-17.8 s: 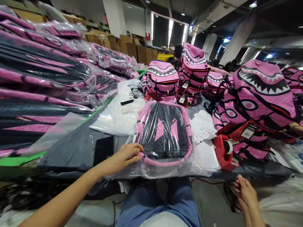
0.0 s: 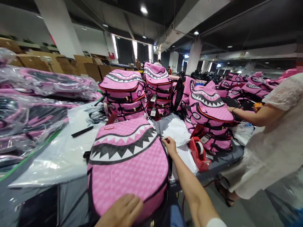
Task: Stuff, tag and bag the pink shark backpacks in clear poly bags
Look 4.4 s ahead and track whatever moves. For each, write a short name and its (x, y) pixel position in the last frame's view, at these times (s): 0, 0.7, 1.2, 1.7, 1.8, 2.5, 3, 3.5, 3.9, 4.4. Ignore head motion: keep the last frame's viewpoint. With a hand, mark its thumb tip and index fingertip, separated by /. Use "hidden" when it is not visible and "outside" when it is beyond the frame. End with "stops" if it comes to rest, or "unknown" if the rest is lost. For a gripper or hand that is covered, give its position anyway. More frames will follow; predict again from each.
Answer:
pink checkered shark backpack: (128, 165) (125, 165) (134, 155) (130, 159) (128, 162) (126, 159) stops
thin white wrapping sheet: hidden hidden hidden hidden hidden (180, 161) (179, 170) (158, 217) (134, 226) (148, 226)
left hand: (134, 203)/(144, 204) (165, 196)/(166, 195) (175, 180)/(173, 183) (147, 214)/(148, 210) (142, 218)/(143, 211) (142, 221)/(143, 211) (176, 190)/(179, 182) outside (115, 215)/(114, 214) (139, 213)/(141, 212)
right hand: (164, 135)/(163, 140) (169, 196)/(165, 192) unknown

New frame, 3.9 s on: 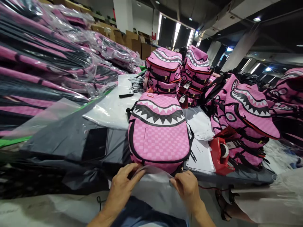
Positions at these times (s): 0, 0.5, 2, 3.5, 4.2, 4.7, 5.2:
pink checkered shark backpack: (159, 132) (159, 132) (159, 134) (157, 136) (162, 123) (160, 124) (157, 131)
thin white wrapping sheet: (155, 188) (166, 196) (158, 186) (160, 186) (173, 148) (168, 155) (169, 164)
left hand: (144, 171)/(141, 171) (162, 181)/(162, 181) unknown
right hand: (172, 179)/(174, 184) (174, 180)/(178, 181) (170, 186)/(165, 182) (167, 184)/(172, 184) (183, 149)/(187, 144) (176, 160)/(181, 155) (183, 158)/(177, 160)

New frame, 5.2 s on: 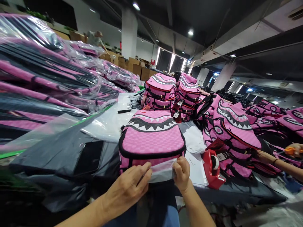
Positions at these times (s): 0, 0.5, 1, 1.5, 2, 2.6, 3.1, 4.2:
pink checkered shark backpack: (151, 140) (151, 148) (151, 146) (150, 147) (151, 145) (150, 146) stops
thin white wrapping sheet: (161, 172) (155, 196) (157, 197) (158, 198) (155, 200) (161, 200) stops
left hand: (144, 173)/(151, 170) (138, 204)/(144, 196) (143, 195)/(154, 190) (147, 194)/(148, 200) (144, 204)/(140, 209) (154, 201)/(154, 200) unknown
right hand: (175, 166)/(169, 168) (166, 195)/(163, 188) (165, 187)/(164, 189) (160, 193)/(163, 190) (160, 192)/(163, 193) (168, 204)/(163, 205) (169, 186)/(172, 192) (172, 187)/(171, 187)

